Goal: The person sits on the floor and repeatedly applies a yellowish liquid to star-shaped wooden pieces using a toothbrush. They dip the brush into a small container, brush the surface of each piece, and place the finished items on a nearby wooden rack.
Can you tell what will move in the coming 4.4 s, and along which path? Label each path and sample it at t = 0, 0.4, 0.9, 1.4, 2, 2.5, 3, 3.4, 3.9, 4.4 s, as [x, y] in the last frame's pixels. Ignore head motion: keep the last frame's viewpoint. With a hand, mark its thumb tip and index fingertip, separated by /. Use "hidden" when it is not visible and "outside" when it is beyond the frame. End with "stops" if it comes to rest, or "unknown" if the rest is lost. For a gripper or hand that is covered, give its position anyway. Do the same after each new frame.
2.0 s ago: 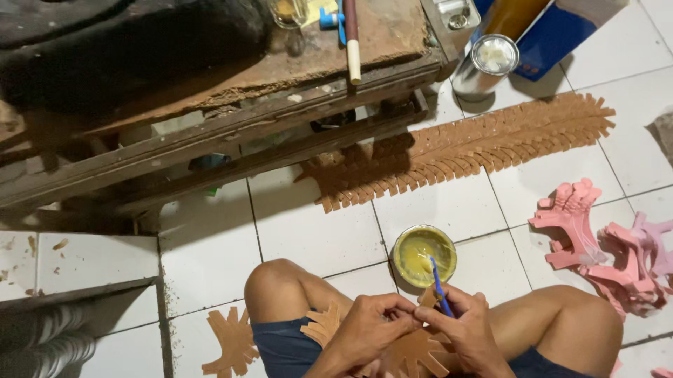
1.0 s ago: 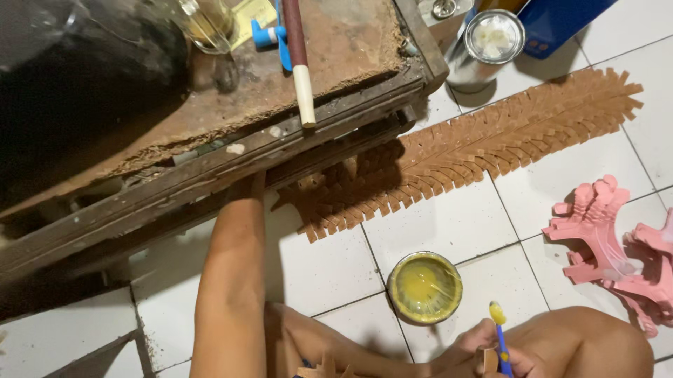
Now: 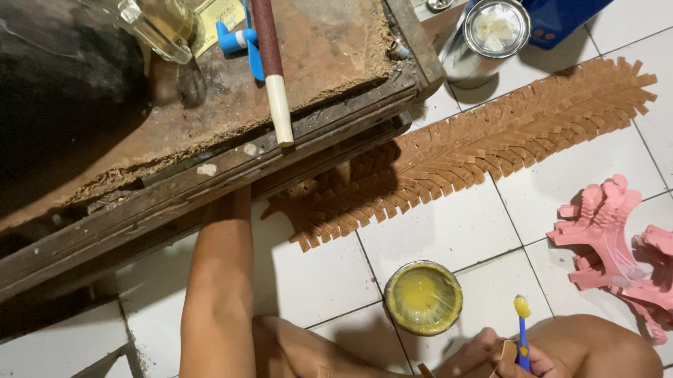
blue toothbrush: [523, 336] [526, 332] [525, 327] [526, 326] [520, 310] [491, 283] [477, 313] [500, 355] [560, 373] outside
tan star-shaped cutout with pink back: [494, 367] [493, 366] [490, 360] [488, 359] [464, 352] [429, 349] outside outside outside outside
left hand: [250, 115]/[244, 102] [252, 116]/[245, 104] [253, 114]/[245, 103] [254, 114]/[246, 104] [273, 156]/[265, 146] [347, 350]/[386, 327] outside/[425, 369] outside outside outside
right hand: [499, 351]/[487, 348] [504, 347]/[490, 342] [505, 349]/[493, 343] [504, 335]/[496, 328] [495, 333]/[488, 324] [464, 310]/[458, 303] [451, 347]/[449, 335] [480, 376]/[474, 365] outside outside/[524, 375]

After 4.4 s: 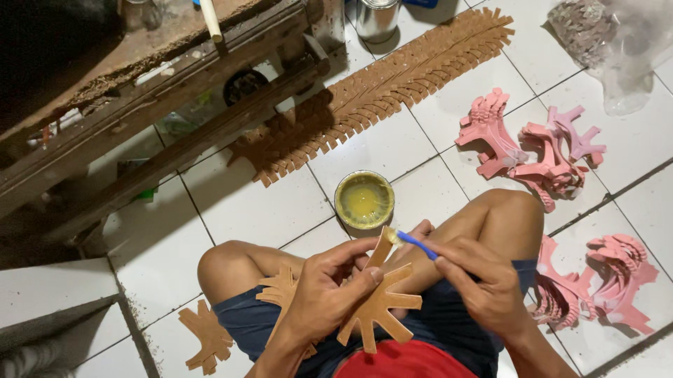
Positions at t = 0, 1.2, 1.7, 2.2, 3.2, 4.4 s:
blue toothbrush: [423, 249] [499, 171] [414, 213] [395, 232] [397, 238] [417, 225]
tan star-shaped cutout with pink back: [376, 302] [347, 268] [344, 272] [352, 275] [350, 277] [344, 265]
left hand: [379, 273]/[384, 242] [336, 257]/[335, 237] [339, 257]/[344, 235] [352, 260]/[356, 236] stops
right hand: [442, 256]/[431, 237] [513, 186]/[514, 170] [429, 231]/[421, 211] [417, 238]/[408, 217] [416, 247]/[408, 227] [429, 238]/[421, 217]

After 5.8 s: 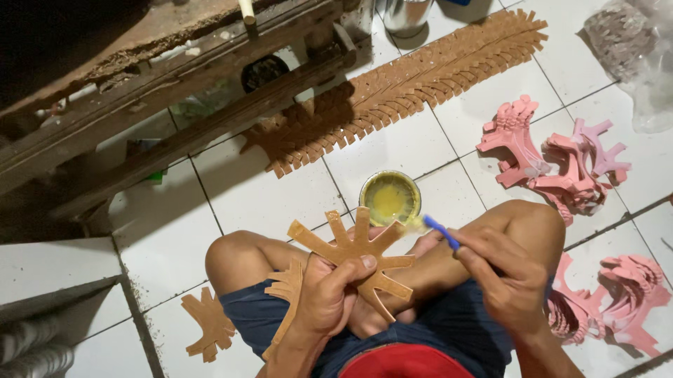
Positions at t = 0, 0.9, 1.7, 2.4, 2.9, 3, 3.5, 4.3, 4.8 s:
blue toothbrush: [447, 236] [467, 202] [442, 232] [454, 194] [408, 204] [413, 205] [488, 198] [478, 181] [422, 223]
tan star-shaped cutout with pink back: [357, 260] [336, 249] [347, 247] [349, 283] [310, 241] [310, 239] [334, 232] [321, 235] [326, 231]
left hand: [367, 262]/[378, 232] [345, 247]/[351, 218] [355, 243]/[357, 212] [377, 293]/[381, 266] [325, 243]/[323, 239] [327, 247]/[324, 235] [351, 233]/[344, 206] [338, 237]/[323, 202] [353, 234]/[322, 198]
right hand: [457, 251]/[449, 231] [478, 225]/[473, 205] [450, 250]/[445, 230] [467, 214]/[460, 201] [411, 212]/[407, 206] [426, 218]/[420, 204] [507, 217]/[500, 208] [488, 202]/[486, 184] [437, 246]/[431, 226]

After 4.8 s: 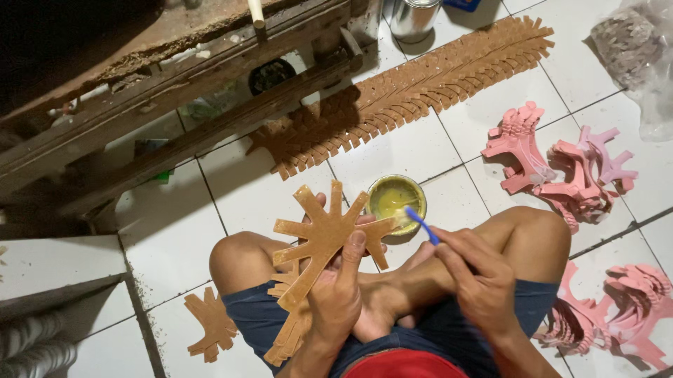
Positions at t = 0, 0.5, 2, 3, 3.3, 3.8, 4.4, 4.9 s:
blue toothbrush: [427, 229] [432, 221] [475, 213] [466, 212] [421, 210] [428, 205] [586, 168] [391, 234]
tan star-shaped cutout with pink back: [331, 235] [336, 235] [269, 161] [269, 151] stops
tan star-shaped cutout: [213, 322] [213, 322] [213, 322] [213, 322] [213, 322] [207, 316] [193, 300] [347, 304]
left hand: [358, 239]/[327, 202] [363, 239]/[335, 199] [266, 182]/[273, 183] [248, 193]/[250, 188] [193, 268]/[167, 262] [218, 313]/[211, 316] [178, 293]/[172, 289] [348, 273]/[351, 235]
right hand: [441, 252]/[435, 232] [452, 242]/[444, 222] [483, 228]/[482, 220] [475, 227]/[473, 216] [435, 221]/[429, 211] [449, 218]/[444, 211] [594, 194]/[581, 194] [414, 246]/[404, 225]

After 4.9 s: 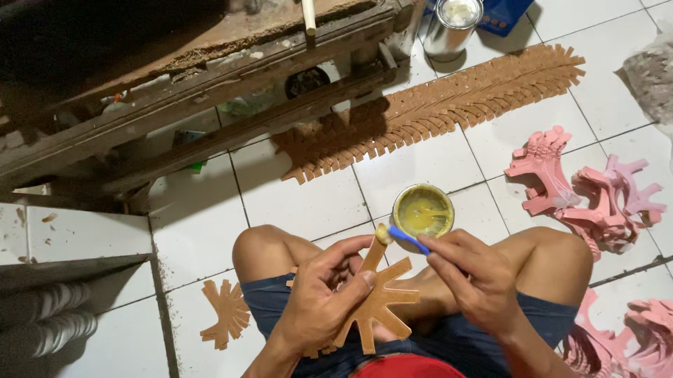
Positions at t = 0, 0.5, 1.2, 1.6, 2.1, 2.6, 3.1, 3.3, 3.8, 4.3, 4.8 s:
blue toothbrush: [414, 243] [425, 253] [437, 244] [471, 216] [461, 245] [445, 233] [493, 234] [450, 249] [450, 251] [466, 246] [458, 245]
tan star-shaped cutout: [373, 300] [382, 304] [389, 286] [387, 282] [383, 280] [390, 285] [380, 273] [378, 272] [383, 284] [377, 271] [379, 273]
left hand: [371, 275]/[376, 238] [380, 283]/[386, 248] [389, 275]/[394, 249] [388, 273]/[393, 247] [387, 269]/[391, 252] [395, 277]/[402, 258] [383, 267]/[387, 247] [387, 268]/[393, 249] [397, 285]/[399, 254] [385, 270]/[397, 245] [385, 271]/[398, 245]
right hand: [437, 257]/[429, 235] [447, 263]/[438, 240] [459, 260]/[453, 240] [489, 238]/[485, 219] [480, 264]/[473, 243] [475, 252]/[464, 230] [507, 251]/[502, 236] [471, 266]/[462, 246] [468, 261]/[458, 238] [486, 266]/[479, 245] [475, 267]/[468, 246]

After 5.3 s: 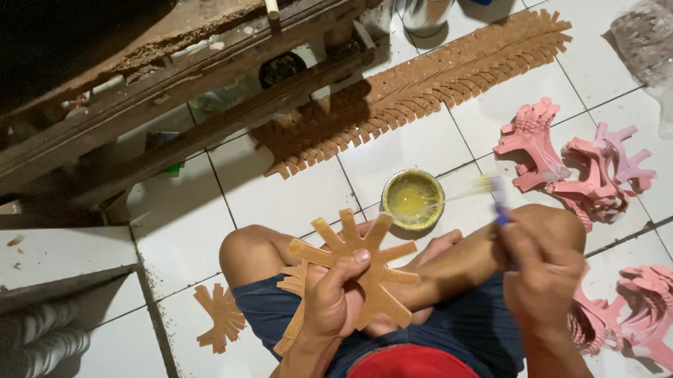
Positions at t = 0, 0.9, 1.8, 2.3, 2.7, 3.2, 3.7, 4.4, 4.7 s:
blue toothbrush: [501, 208] [438, 235] [429, 236] [426, 208] [439, 205] [498, 204] [431, 228] [508, 184] [493, 195]
tan star-shaped cutout: [359, 264] [358, 255] [349, 242] [333, 237] [317, 236] [333, 216] [338, 216] [246, 190] [245, 188]
left hand: [361, 256]/[372, 227] [364, 246]/[366, 217] [364, 239]/[343, 205] [338, 237]/[337, 211] [332, 246]/[329, 227] [365, 223]/[360, 206] [369, 224]/[366, 205] [258, 204]/[257, 200] [238, 198]/[243, 194]
right hand: [512, 228]/[504, 213] [459, 254]/[452, 238] [445, 253]/[444, 230] [443, 226]/[438, 211] [450, 216]/[444, 206] [511, 227]/[513, 209] [449, 239]/[443, 220] [514, 201]/[503, 205] [499, 211]/[494, 206]

